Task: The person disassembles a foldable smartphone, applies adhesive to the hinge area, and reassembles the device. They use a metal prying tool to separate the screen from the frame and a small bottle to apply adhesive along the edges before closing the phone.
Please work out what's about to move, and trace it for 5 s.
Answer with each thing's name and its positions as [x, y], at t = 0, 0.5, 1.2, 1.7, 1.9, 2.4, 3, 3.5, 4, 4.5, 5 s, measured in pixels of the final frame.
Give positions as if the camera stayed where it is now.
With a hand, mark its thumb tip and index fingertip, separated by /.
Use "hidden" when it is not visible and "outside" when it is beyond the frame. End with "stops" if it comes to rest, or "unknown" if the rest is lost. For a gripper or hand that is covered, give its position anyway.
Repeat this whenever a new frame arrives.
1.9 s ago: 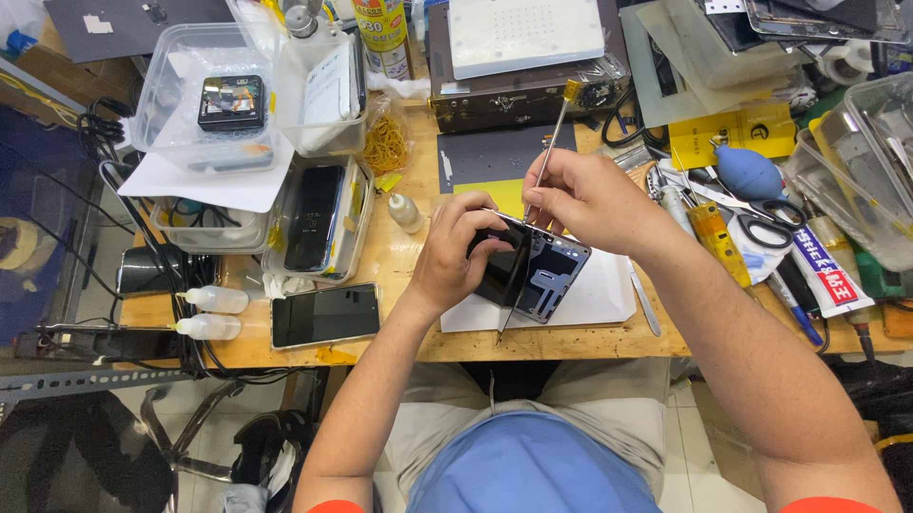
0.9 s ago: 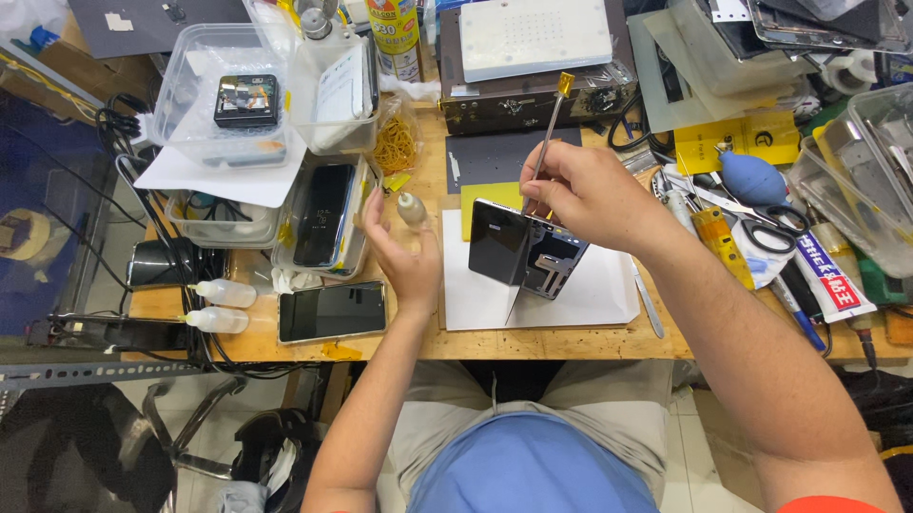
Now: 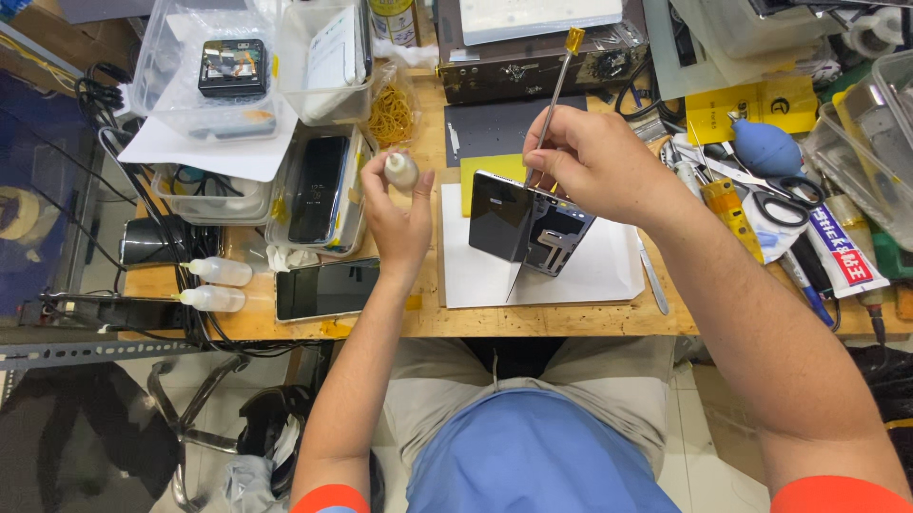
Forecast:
small needle-tip squeeze bottle: [401, 172] [450, 183] [447, 174] [434, 169] [406, 165] [397, 187] stops
left hand: [429, 170]/[392, 158] [465, 187]/[451, 157] [443, 169]/[465, 157] [425, 161]/[438, 145] [424, 173]/[398, 146] [418, 191]/[385, 173] [487, 214]/[475, 193] [502, 196]/[513, 190] stops

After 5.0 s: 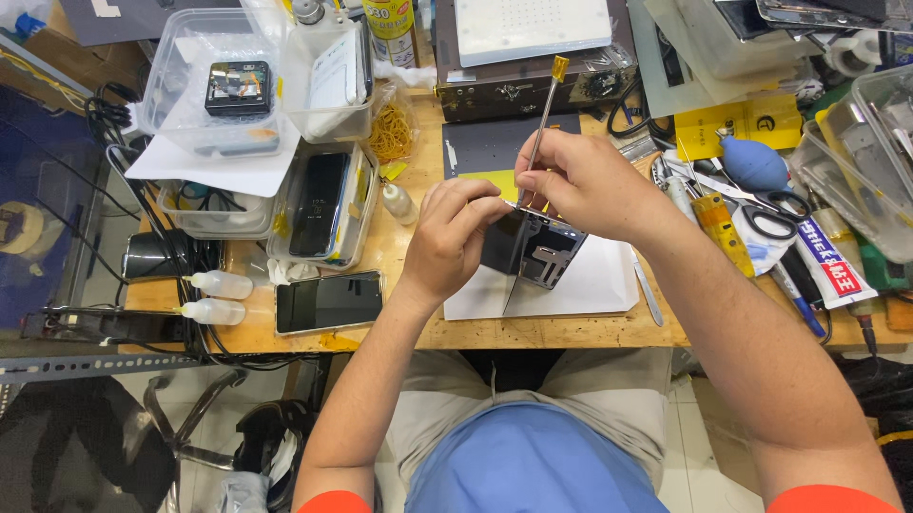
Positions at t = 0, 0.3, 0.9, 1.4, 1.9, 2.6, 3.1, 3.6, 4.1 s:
metal prying tool with yellow tape: [541, 128] [538, 136] [536, 141] [534, 146] [536, 147] [536, 146] [540, 156] stops
left hand: [498, 207]/[507, 207] [498, 203]/[505, 208] [494, 201]/[503, 210] [494, 201]/[503, 210] [492, 209]/[506, 210] [492, 214]/[509, 212] [499, 219]/[503, 207] [500, 221]/[501, 209] [500, 226]/[503, 211]
right hand: [528, 177]/[519, 180] [524, 178]/[519, 179] [521, 179]/[514, 180] [521, 184]/[517, 187] [520, 189]/[516, 191] [520, 189]/[516, 195] [524, 192]/[517, 195] stops

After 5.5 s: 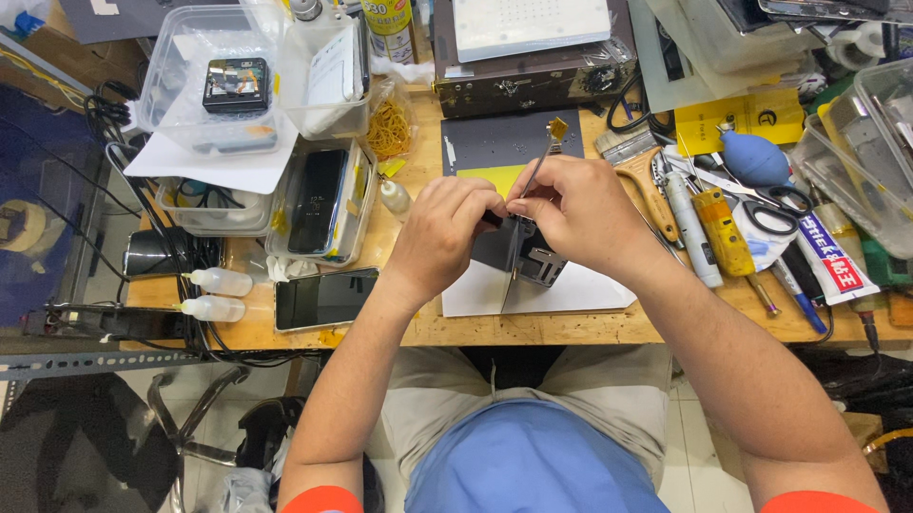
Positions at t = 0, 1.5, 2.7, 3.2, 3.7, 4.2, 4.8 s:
metal prying tool with yellow tape: [536, 167] [537, 161] [536, 172] [535, 169] [535, 167] [534, 167] [629, 151]
right hand: [516, 198]/[512, 195] [513, 201]/[510, 199] [512, 199]/[510, 197] [513, 200]/[508, 200] [511, 202]/[506, 201] [511, 202]/[506, 201] [625, 182]/[626, 162]

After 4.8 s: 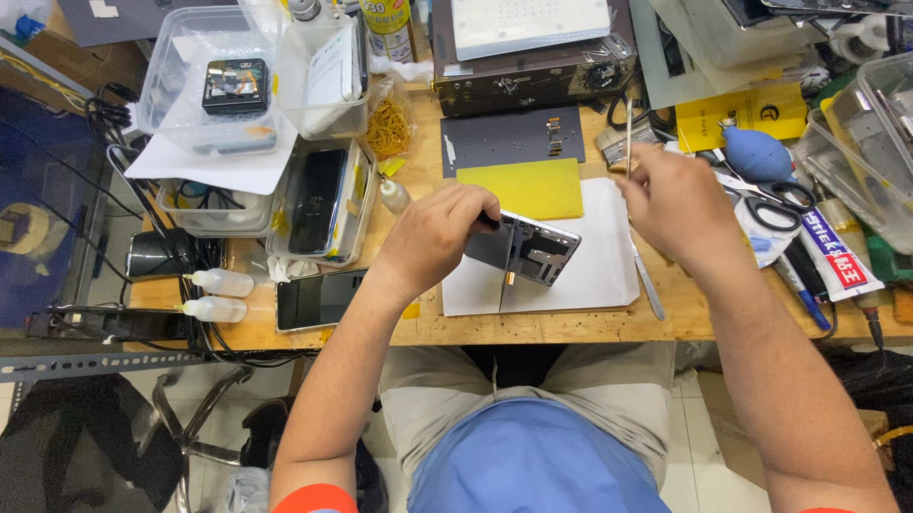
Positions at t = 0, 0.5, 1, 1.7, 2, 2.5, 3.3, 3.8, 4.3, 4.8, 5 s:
opened foldable smartphone: [516, 247] [517, 246] [518, 249] [512, 248] [506, 247] [509, 253] [507, 250] [527, 253] [530, 264] [516, 256] [514, 256]
metal prying tool with yellow tape: [629, 148] [639, 229] stops
left hand: [492, 223]/[488, 217] [494, 219]/[489, 214] [493, 222]/[488, 218] [486, 220]/[484, 218] [467, 225]/[457, 217] [469, 256]/[454, 248] [463, 254]/[468, 250] [462, 266]/[469, 253] [458, 264]/[467, 257] [465, 258]/[469, 256] [466, 257]/[470, 256]
right hand: [626, 180]/[627, 159] [635, 251]/[643, 247] [503, 297]/[527, 238] [465, 295]/[512, 240] [487, 289]/[499, 233] [508, 300]/[499, 251] [492, 303]/[487, 249] [595, 228]/[592, 175] [583, 258]/[592, 245] [526, 318]/[524, 244] [524, 315]/[523, 244]

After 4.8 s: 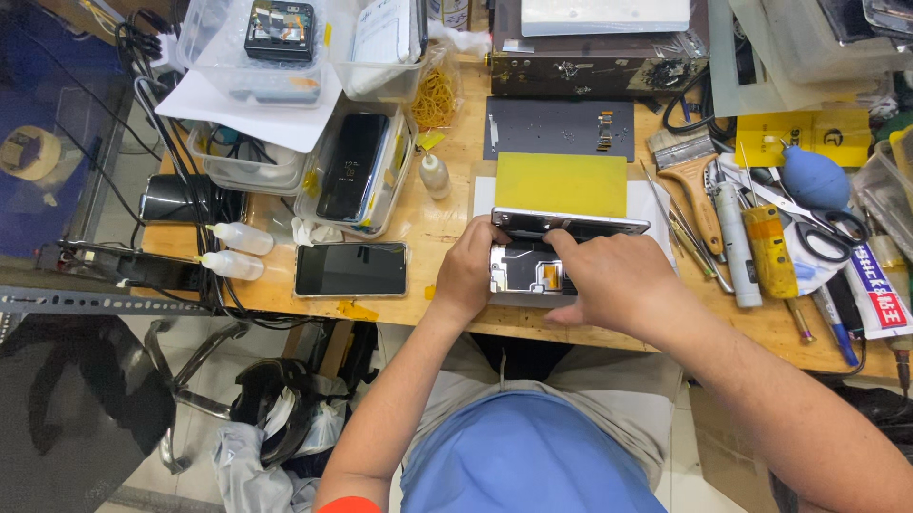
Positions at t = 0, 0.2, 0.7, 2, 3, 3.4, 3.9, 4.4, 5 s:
opened foldable smartphone: [553, 251] [550, 250] [551, 247] [563, 258] [560, 232] [560, 237] [560, 240] [549, 269] [548, 229]
small needle-tip squeeze bottle: [435, 175] [435, 175] [435, 175] [434, 177] [611, 235] [606, 233] [708, 244] [599, 135] [561, 154]
left hand: [497, 246]/[503, 244] [498, 245]/[504, 244] [495, 236]/[505, 238] [526, 246]/[524, 244] [520, 263]/[525, 232] [520, 261]/[523, 232] [519, 264]/[521, 233] [506, 257]/[510, 255] [501, 251]/[508, 231]
right hand: [557, 316]/[564, 239] [554, 312]/[561, 239] [552, 303]/[555, 235] [446, 192]/[424, 157] [607, 255]/[608, 212] [608, 249]/[610, 217] [690, 267]/[691, 228] [590, 158]/[610, 114] [655, 139]/[669, 120]

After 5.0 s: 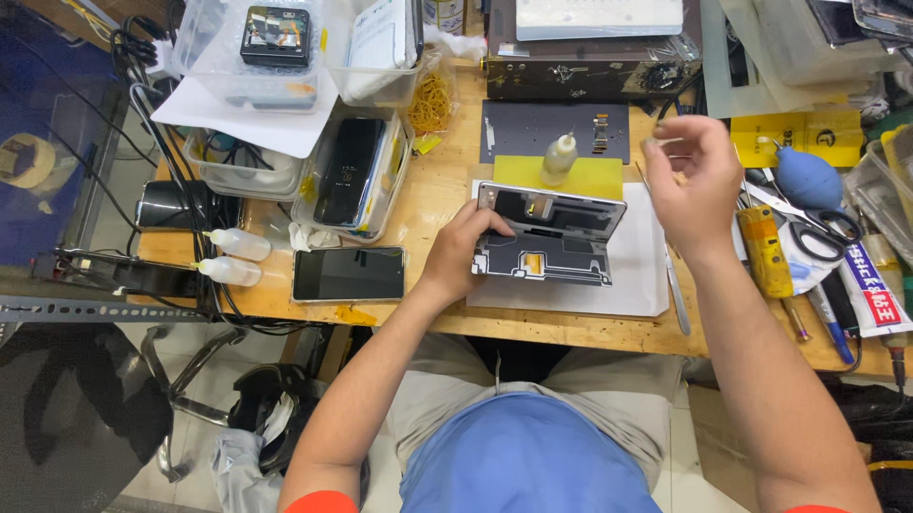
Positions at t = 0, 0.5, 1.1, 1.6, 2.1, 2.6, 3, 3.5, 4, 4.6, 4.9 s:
opened foldable smartphone: [546, 234] [542, 228] [544, 231] [547, 237] [546, 251] [547, 252] [544, 253] [547, 228] [549, 238] [551, 240] [550, 233]
left hand: [500, 255]/[507, 236] [480, 258]/[505, 231] [478, 260]/[506, 231] [498, 264]/[507, 236] [510, 262]/[504, 247] [511, 263]/[504, 248] [511, 265]/[503, 249] [510, 253]/[513, 221] [505, 254]/[512, 235] stops
right hand: [651, 143]/[664, 125] [583, 218]/[566, 199] [582, 206]/[593, 199] [678, 258]/[747, 167] [581, 284]/[579, 247] [568, 272]/[575, 251] [563, 274]/[575, 255] [586, 261]/[577, 231] stops

